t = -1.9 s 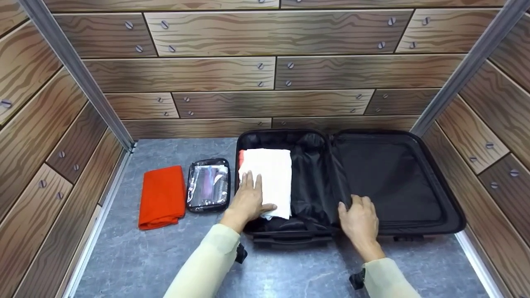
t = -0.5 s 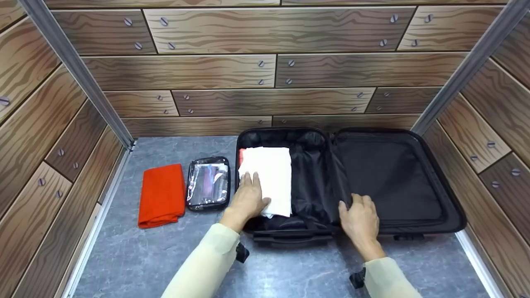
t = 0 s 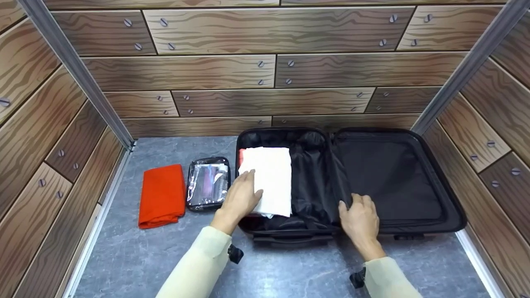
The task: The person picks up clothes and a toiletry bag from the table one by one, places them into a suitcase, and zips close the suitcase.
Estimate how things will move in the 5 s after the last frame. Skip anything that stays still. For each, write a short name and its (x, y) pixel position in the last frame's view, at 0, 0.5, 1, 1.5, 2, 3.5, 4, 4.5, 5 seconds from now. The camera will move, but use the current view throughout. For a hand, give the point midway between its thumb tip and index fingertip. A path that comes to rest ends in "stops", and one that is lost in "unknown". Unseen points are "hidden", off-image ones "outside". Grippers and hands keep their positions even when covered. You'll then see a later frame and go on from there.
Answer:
folded red cloth: (162, 196) (162, 196) (162, 196) (162, 196) (162, 196) (163, 205) (164, 205) (163, 198) (169, 188)
left hand: (265, 182) (244, 180) (207, 183) (174, 196) (164, 206) (159, 219) (161, 213) (159, 198) (167, 187)

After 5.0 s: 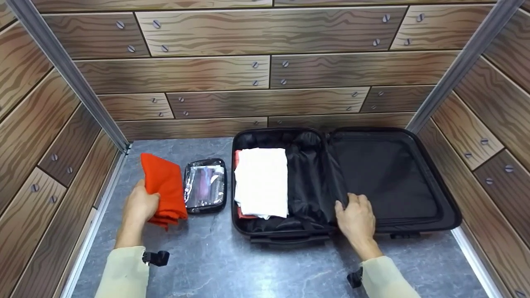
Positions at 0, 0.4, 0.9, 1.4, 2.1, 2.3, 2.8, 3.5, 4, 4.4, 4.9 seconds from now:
folded red cloth: (164, 190) (173, 181) (207, 172) (243, 166) (265, 173) (264, 175) (261, 176) stops
left hand: (163, 190) (173, 180) (206, 170) (242, 163) (261, 173) (257, 178) (276, 184) (276, 184) (276, 184) (272, 184) (256, 180)

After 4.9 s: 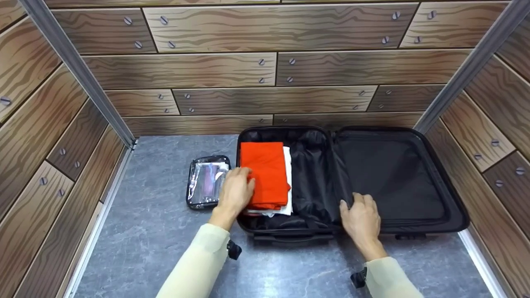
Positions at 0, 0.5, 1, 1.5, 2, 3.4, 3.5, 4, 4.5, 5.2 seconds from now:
clear toiletry bag with black trim: (208, 182) (208, 182) (208, 182) (208, 182) (208, 182) (209, 180) (207, 180) (202, 166) (225, 157) (276, 166)
left hand: (261, 178) (227, 179) (202, 188) (200, 194) (205, 197) (205, 189) (203, 188) (198, 178) (216, 171) (267, 178)

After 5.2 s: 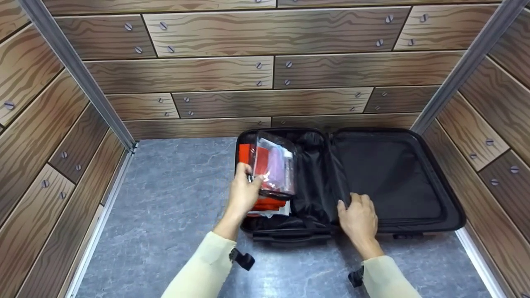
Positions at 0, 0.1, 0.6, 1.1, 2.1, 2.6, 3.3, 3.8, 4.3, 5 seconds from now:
clear toiletry bag with black trim: (273, 166) (278, 168) (287, 172) (289, 178) (302, 167) (307, 180) stops
left hand: (265, 179) (269, 181) (283, 183) (289, 182) (306, 181) (312, 198) (304, 200) (301, 196) (295, 196) (262, 199)

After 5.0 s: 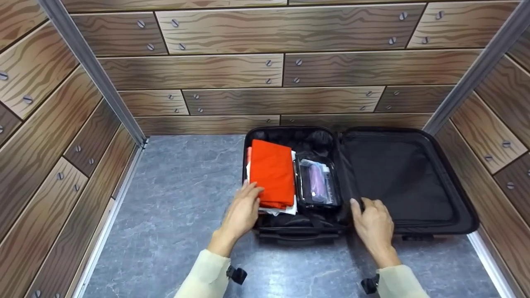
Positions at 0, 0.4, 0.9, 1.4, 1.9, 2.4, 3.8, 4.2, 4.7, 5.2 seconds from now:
rose-gold hard-shell suitcase with black lining: (356, 183) (356, 183) (356, 183) (356, 183) (357, 183) (360, 182) (361, 163) (356, 162) (349, 161) (334, 161)
left hand: (269, 197) (252, 197) (252, 207) stops
right hand: (363, 201) (388, 213) (424, 225) (417, 233) (412, 234) (422, 232) (420, 212) (414, 210) (406, 211) (384, 209)

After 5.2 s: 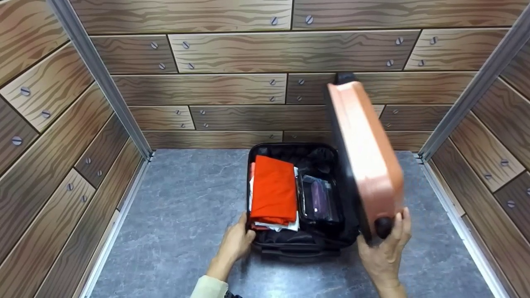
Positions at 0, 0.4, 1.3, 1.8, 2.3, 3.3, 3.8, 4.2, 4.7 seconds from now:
rose-gold hard-shell suitcase with black lining: (335, 177) (322, 180) (310, 186) (307, 188) (305, 189) (304, 189) stops
left hand: (258, 222) (257, 224) (257, 223) (258, 221) (255, 221) (253, 210) (256, 205) (255, 207) (263, 219)
right hand: (385, 225) (365, 225) (333, 237) (328, 240) (336, 232) (369, 212) (367, 213) stops

